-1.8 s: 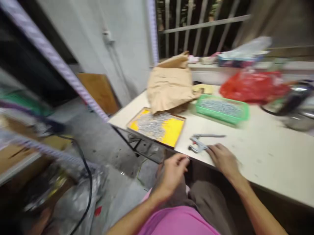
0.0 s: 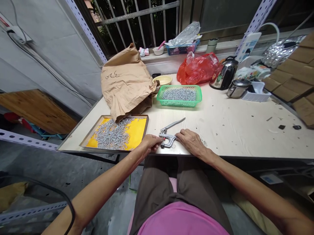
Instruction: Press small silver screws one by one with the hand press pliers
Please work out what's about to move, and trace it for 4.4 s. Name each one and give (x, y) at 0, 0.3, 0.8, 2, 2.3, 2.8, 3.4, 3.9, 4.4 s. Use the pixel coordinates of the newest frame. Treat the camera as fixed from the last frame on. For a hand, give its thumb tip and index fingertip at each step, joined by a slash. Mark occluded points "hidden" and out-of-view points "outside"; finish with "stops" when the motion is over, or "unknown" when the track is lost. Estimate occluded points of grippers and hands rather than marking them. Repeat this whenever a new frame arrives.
silver hand press pliers: (170, 138) (170, 137) (170, 138) (171, 139) (171, 139) (175, 137) (175, 133) (178, 137) (174, 140)
small silver screw: (163, 140) (164, 140) (164, 142) (164, 146) (165, 146) hidden hidden hidden hidden
left hand: (167, 139)/(161, 142) (168, 139)/(161, 144) (168, 143)/(163, 146) (167, 146)/(164, 149) (168, 145)/(165, 149) (174, 144)/(174, 135) (178, 137)/(176, 132) (180, 140)/(177, 137) (175, 145)/(173, 135)
right hand: (177, 138)/(178, 138) (176, 138)/(177, 137) (176, 138)/(178, 138) (178, 144)/(175, 127) (177, 143)/(177, 131) (179, 144)/(179, 133) (178, 138)/(180, 134) (179, 140)/(181, 138) (179, 145)/(175, 142)

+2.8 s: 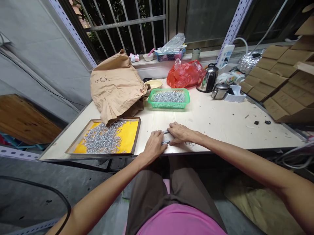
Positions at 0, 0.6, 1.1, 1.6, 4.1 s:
silver hand press pliers: (166, 138) (166, 134) (169, 137) (165, 141) (159, 132)
left hand: (165, 145)/(165, 136) (169, 138)/(167, 133) (171, 140)/(169, 137) (166, 145)/(164, 135) (145, 138)/(146, 138)
right hand: (170, 144)/(170, 134) (169, 139)/(171, 135) (170, 140)/(172, 138) (170, 145)/(167, 143) (162, 109)/(164, 112)

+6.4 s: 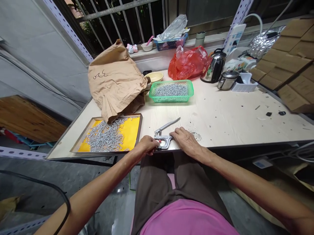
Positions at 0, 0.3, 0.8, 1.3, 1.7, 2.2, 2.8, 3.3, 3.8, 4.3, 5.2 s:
silver hand press pliers: (165, 137) (167, 137) (167, 136) (167, 137) (167, 138) (172, 131) (172, 133) (165, 136) (165, 136) (170, 132) (184, 120)
small silver screw: (159, 143) (160, 143) (160, 143) (161, 143) (160, 142) hidden hidden hidden hidden (158, 137) (163, 89)
left hand: (162, 144)/(158, 147) (162, 144)/(159, 146) (162, 143)/(159, 147) (163, 144)/(159, 147) (161, 139)/(160, 140) (172, 138)/(171, 126) (171, 137)/(170, 136) (161, 132)/(159, 126) (160, 141)/(152, 145) (159, 137)/(157, 139) (163, 90)/(162, 83)
right hand: (175, 138)/(172, 138) (177, 138)/(174, 139) (176, 138)/(174, 140) (175, 143)/(172, 125) (174, 141)/(176, 132) (175, 138)/(172, 126) (174, 136)/(176, 134) (174, 137)/(172, 135) (174, 135)/(172, 135) (182, 133)/(177, 132) (192, 129)/(189, 124)

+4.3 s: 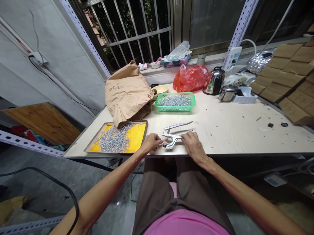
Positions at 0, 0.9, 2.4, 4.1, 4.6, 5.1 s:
silver hand press pliers: (173, 136) (186, 127) (172, 141) stops
small silver screw: (162, 142) (168, 99) hidden hidden hidden hidden
small silver screw: hidden hidden (151, 133) (164, 148) stops
left hand: (163, 142)/(161, 143) (168, 99)/(167, 94) (151, 132)/(152, 134) (169, 147)/(163, 151) stops
right hand: (184, 139)/(180, 138) (193, 135)/(191, 131) (181, 143)/(178, 141) (179, 140)/(175, 140) stops

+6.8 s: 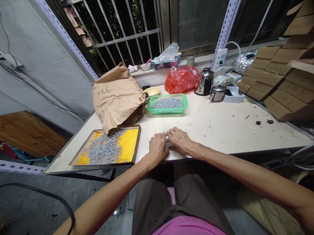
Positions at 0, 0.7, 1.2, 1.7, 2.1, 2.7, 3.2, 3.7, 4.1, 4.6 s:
silver hand press pliers: (168, 140) (164, 143) (158, 148) (163, 145) (164, 146) (164, 146) (164, 146) (165, 144) (164, 145) (163, 148)
left hand: (166, 146)/(166, 136) (165, 149)/(164, 135) (155, 154)/(150, 157) (142, 144)/(143, 145) (139, 106)/(141, 105) (132, 133)/(133, 131) (133, 131)/(134, 132) (157, 146)/(155, 150) (159, 149)/(158, 153) (160, 154)/(156, 158)
right hand: (170, 145)/(168, 137) (170, 148)/(165, 140) (167, 148)/(167, 149) (173, 146)/(169, 148) (174, 147)/(171, 149) (173, 151)/(171, 149) (173, 148)/(170, 147) (175, 146)/(172, 146) (174, 148)/(171, 147) (172, 149)/(171, 150)

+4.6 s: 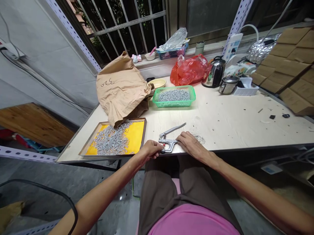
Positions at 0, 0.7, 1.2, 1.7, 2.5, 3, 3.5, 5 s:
silver hand press pliers: (169, 141) (169, 140) (172, 139) (176, 137) (173, 139) (167, 141) (168, 140) (169, 136)
left hand: (166, 147)/(162, 151) (169, 146)/(162, 150) (172, 143)/(170, 136) (177, 145)/(176, 136) (177, 147)/(179, 139) (188, 159)/(185, 145) (182, 155)/(182, 146) (133, 131)/(136, 129)
right hand: (178, 142)/(177, 143) (177, 146)/(175, 130) (177, 144)/(178, 135) (180, 144)/(181, 137) (180, 138)/(182, 137) (169, 134)/(169, 135) (148, 138)/(148, 140) (174, 142)/(174, 135)

